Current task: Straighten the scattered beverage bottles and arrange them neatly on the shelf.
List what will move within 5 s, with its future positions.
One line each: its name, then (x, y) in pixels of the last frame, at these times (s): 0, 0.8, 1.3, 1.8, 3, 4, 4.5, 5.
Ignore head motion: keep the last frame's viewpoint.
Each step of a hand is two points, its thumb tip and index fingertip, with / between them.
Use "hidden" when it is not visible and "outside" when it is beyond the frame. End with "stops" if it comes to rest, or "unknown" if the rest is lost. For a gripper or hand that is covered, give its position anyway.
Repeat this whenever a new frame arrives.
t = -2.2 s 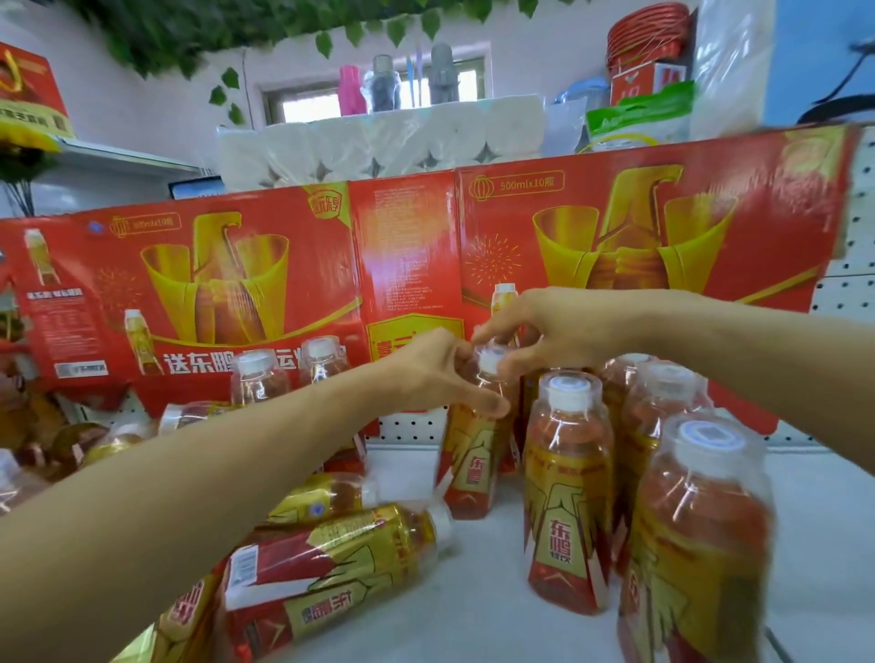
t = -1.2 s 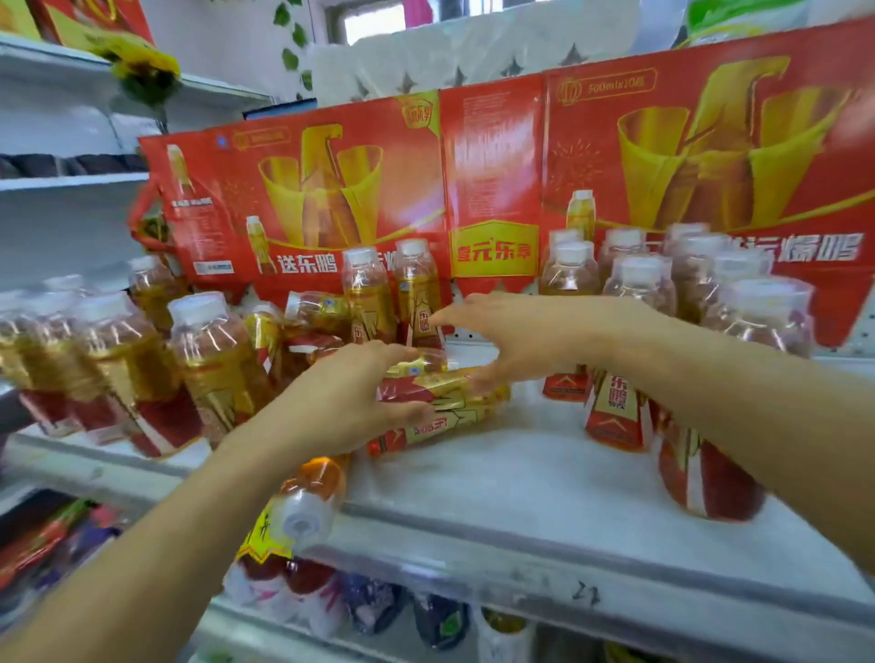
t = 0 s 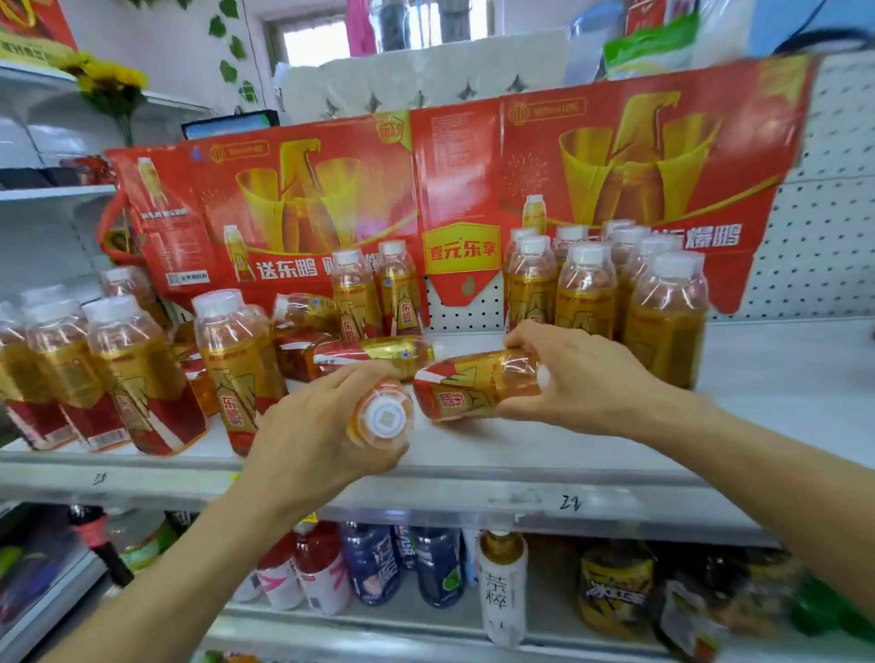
gold and red drink bottle: (380, 414) (518, 330) stops
gold and red drink bottle: (479, 384) (581, 363) (575, 351) stops
gold and red drink bottle: (372, 357) (372, 357) (372, 357) (388, 359) (459, 288) (436, 303) stops
gold and red drink bottle: (398, 290) (398, 290) (398, 290) (398, 290) (398, 290) (428, 292) (393, 287) (393, 287)
gold and red drink bottle: (355, 297) (355, 297) (355, 297) (355, 297) (355, 297) (391, 299) (378, 292) (378, 292)
left hand: (410, 451)/(402, 374) (555, 289)/(527, 268) (486, 335)/(460, 298) (418, 372)/(406, 341) (381, 300)/(322, 274) (409, 301)/(363, 265) (359, 318)/(347, 283) (175, 390)/(85, 333)
right hand: (487, 408)/(499, 343) (557, 301)/(541, 258) (538, 284)/(531, 253) (487, 287)/(477, 273) (458, 261)/(469, 243) (417, 258)/(405, 234) (362, 276)/(355, 246) (188, 376)/(229, 273)

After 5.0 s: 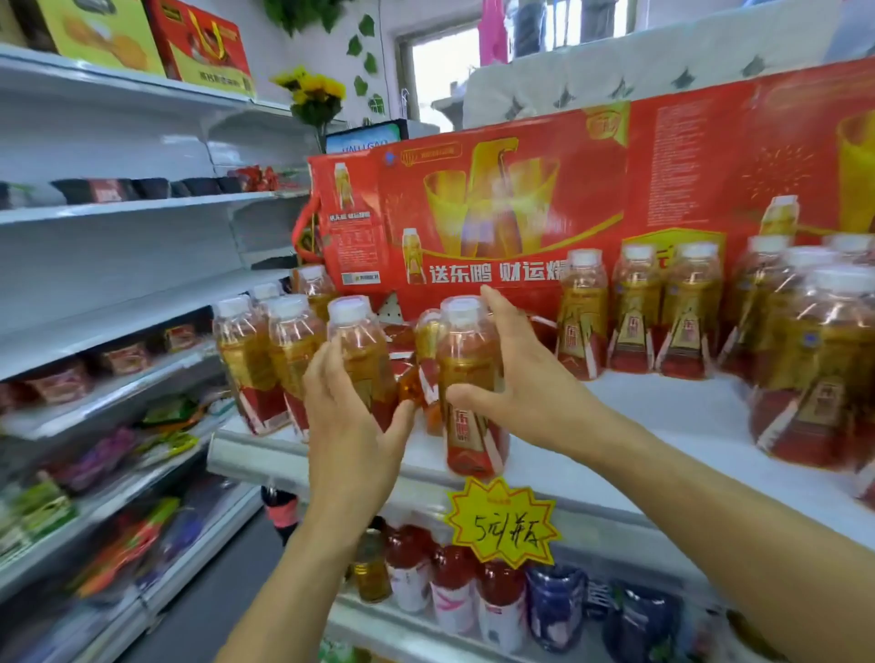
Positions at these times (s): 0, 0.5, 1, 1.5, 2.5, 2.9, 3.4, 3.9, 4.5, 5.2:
gold and red drink bottle: (472, 387) (489, 391) (626, 374) (669, 328) (676, 334) (679, 286) stops
gold and red drink bottle: (362, 366) (362, 375) (448, 382) (569, 348) (608, 330) stops
gold and red drink bottle: hidden hidden hidden (475, 376) (475, 376) (479, 381) (500, 361) (628, 374) (674, 360) (681, 361)
gold and red drink bottle: (500, 317) (500, 317) (500, 317) (500, 317) (500, 317) (500, 317) (500, 317) (500, 317) (499, 322) (540, 308)
left hand: (411, 400)/(340, 334) (394, 399)/(322, 357) (477, 425)/(427, 362) (603, 387)/(551, 331) (591, 356)/(569, 305) (446, 388)/(441, 339) (473, 328)/(451, 302) (628, 303)/(634, 268) (488, 308)/(470, 291) (546, 254)/(546, 252)
right hand: (441, 389)/(480, 279) (467, 378)/(500, 277) (607, 360)/(642, 275) (654, 309)/(678, 244) (645, 308)/(672, 236) (481, 410)/(496, 360) (510, 403)/(529, 352) (595, 342)/(619, 262) (643, 303)/(663, 266) (660, 298)/(664, 262)

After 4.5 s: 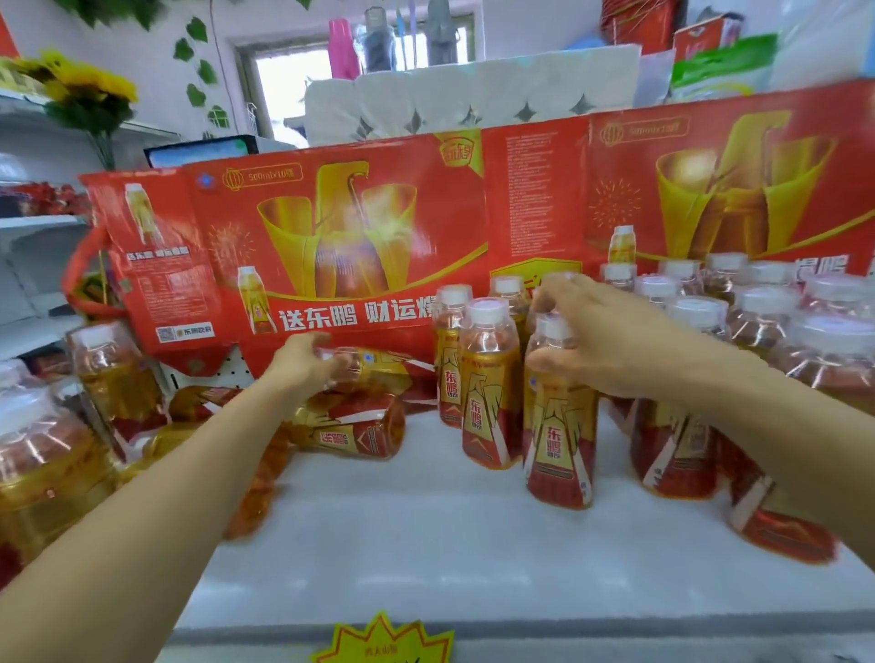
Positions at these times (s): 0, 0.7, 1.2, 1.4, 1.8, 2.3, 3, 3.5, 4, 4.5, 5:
gold and red drink bottle: (372, 372) (414, 351) (420, 351) (416, 339) stops
gold and red drink bottle: (48, 478) (48, 478) (48, 478) (48, 478) (48, 478) (48, 478) (82, 496) (362, 446) (616, 437) stops
gold and red drink bottle: outside outside outside outside outside outside outside (203, 452) (484, 425) stops
left hand: (354, 360)/(332, 340) (414, 293)/(414, 290) (426, 321)/(418, 270) (449, 351)/(429, 289) (359, 475)/(334, 417) outside (8, 530)/outside (245, 491)/(201, 439) (539, 472)/(474, 411) (504, 471)/(451, 406) (165, 499)/(138, 464)
right hand: (522, 355)/(536, 309) (538, 347)/(537, 305) (532, 365)/(531, 287) (527, 381)/(522, 307) (408, 486)/(392, 419) (29, 548)/(93, 419) outside/(74, 438) (271, 490)/(355, 384) (575, 463)/(639, 382) (589, 421)/(657, 329) (212, 516)/(223, 438)

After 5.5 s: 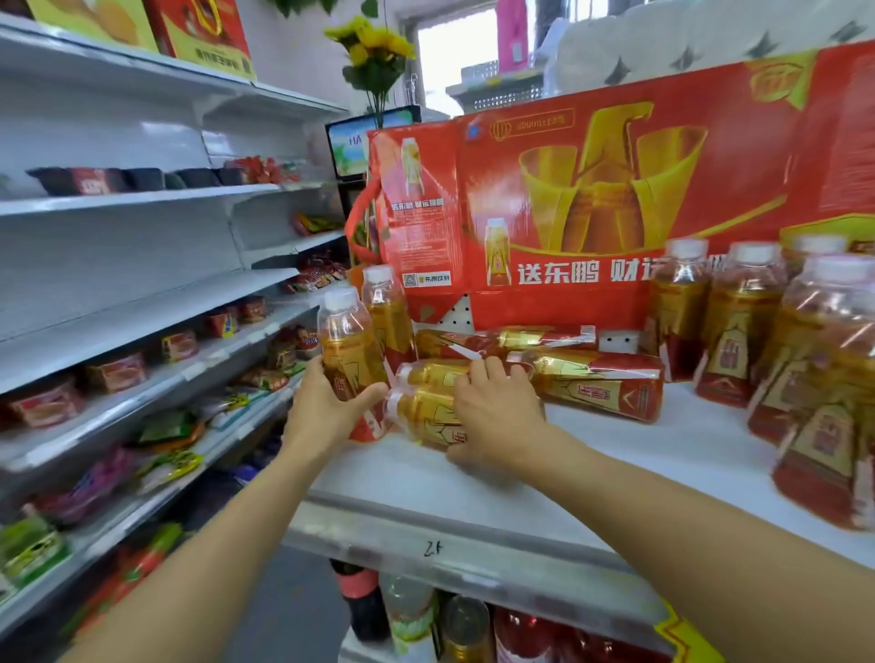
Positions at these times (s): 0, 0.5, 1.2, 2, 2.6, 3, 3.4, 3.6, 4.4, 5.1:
gold and red drink bottle: (353, 364) (382, 382) (532, 398) (399, 374) (397, 373) (392, 372) (392, 370) (393, 372) (510, 386) (632, 401)
gold and red drink bottle: (448, 417) (552, 389) (690, 392) (723, 338) stops
gold and red drink bottle: (591, 383) (591, 383) (591, 383) (580, 376) (572, 342) (600, 334) (610, 314) stops
gold and red drink bottle: (440, 376) (440, 376) (440, 376) (440, 376) (440, 376) (440, 376) (466, 388) (461, 386) (618, 403) (741, 433)
left hand: (388, 381)/(338, 358) (411, 402)/(372, 375) (560, 425)/(513, 382) (430, 395)/(383, 362) (429, 383)/(377, 339) (423, 382)/(375, 337) (422, 383)/(376, 339) (422, 383)/(376, 340) (547, 400)/(506, 351) (704, 432)/(651, 356)
right hand: (444, 447)/(463, 384) (526, 403)/(560, 363) (679, 405)/(735, 311) (590, 369)/(584, 297) (558, 364)/(584, 318) (574, 340)/(624, 312) (464, 386)/(483, 327) (470, 413)/(484, 355) (585, 434)/(634, 378) (709, 358)/(752, 241)

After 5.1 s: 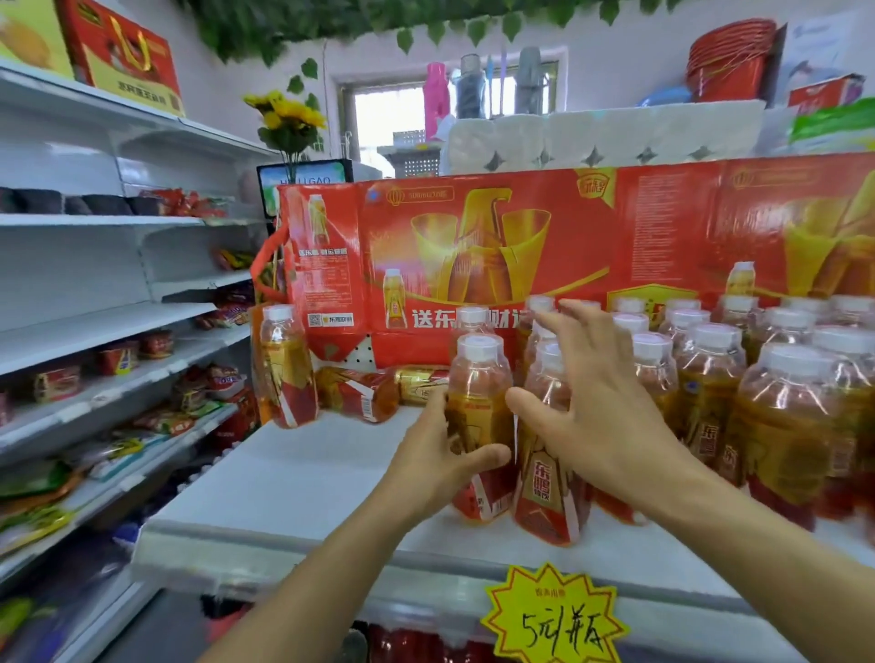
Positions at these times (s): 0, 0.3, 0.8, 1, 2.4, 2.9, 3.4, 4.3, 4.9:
gold and red drink bottle: (481, 427) (442, 417) stops
gold and red drink bottle: (472, 331) (472, 331) (468, 364) (467, 374) (486, 356) (477, 370) stops
gold and red drink bottle: (551, 448) (574, 442) stops
gold and red drink bottle: (355, 392) (355, 392) (332, 376) (355, 393) (366, 392) (366, 392) (347, 392) (373, 370) (375, 373)
gold and red drink bottle: (421, 384) (421, 384) (421, 384) (421, 384) (441, 356) stops
gold and red drink bottle: (288, 366) (288, 366) (288, 366) (288, 366) (288, 366) (288, 366) (289, 369) (304, 372) (321, 368)
left hand: (517, 447)/(483, 387) (374, 382)/(357, 358) (393, 387)/(389, 352) (392, 353)/(381, 354) (451, 303)/(446, 294) (362, 319)/(344, 277) (307, 378)/(275, 345) (321, 391)/(291, 360) (340, 394)/(309, 362)
right hand: (504, 386)/(533, 301) (434, 321)/(431, 278) unknown

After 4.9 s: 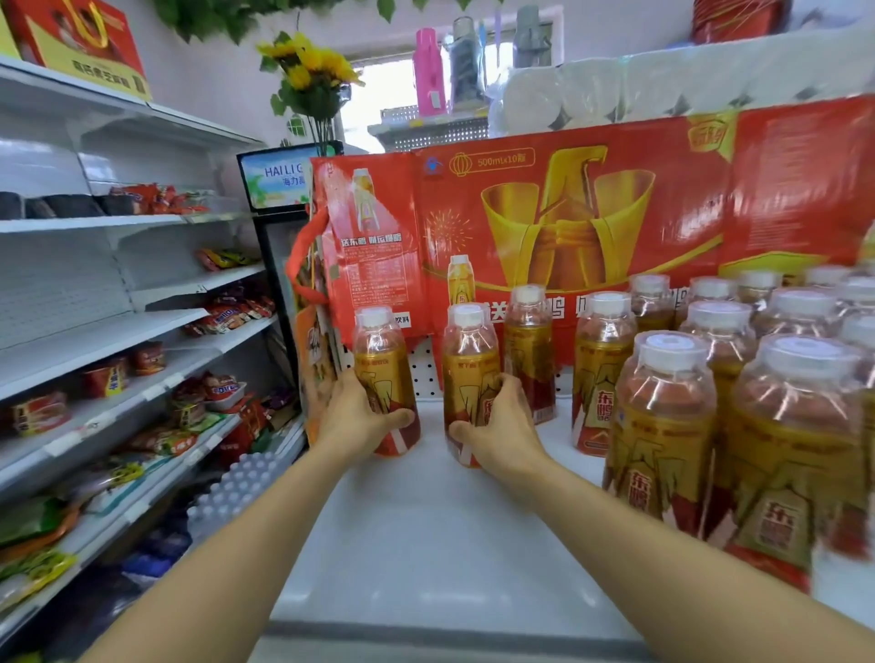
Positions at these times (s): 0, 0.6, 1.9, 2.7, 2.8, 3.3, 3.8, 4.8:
gold and red drink bottle: (602, 373) (602, 373) (602, 373) (602, 373) (602, 373) (602, 373) (602, 373) (564, 379)
gold and red drink bottle: (472, 385) (471, 383) (448, 380) (436, 380) (436, 380) (443, 378) (446, 380) (452, 392)
gold and red drink bottle: (528, 355) (528, 355) (528, 355) (524, 363) (529, 359) (519, 365) (508, 379) (508, 381)
left hand: (417, 412)/(368, 375) (419, 414)/(373, 375) (418, 414)/(384, 362) (453, 334)/(436, 259) (468, 359)/(469, 286) (468, 342)/(465, 286) (469, 341)/(466, 285) (515, 350)/(514, 284)
right hand: (451, 423)/(491, 374) (451, 429)/(503, 365) (421, 431)/(473, 378) (491, 304)/(495, 257) (499, 293)/(512, 263) (511, 309)/(499, 295) (495, 320)/(473, 304) (555, 327)/(535, 302)

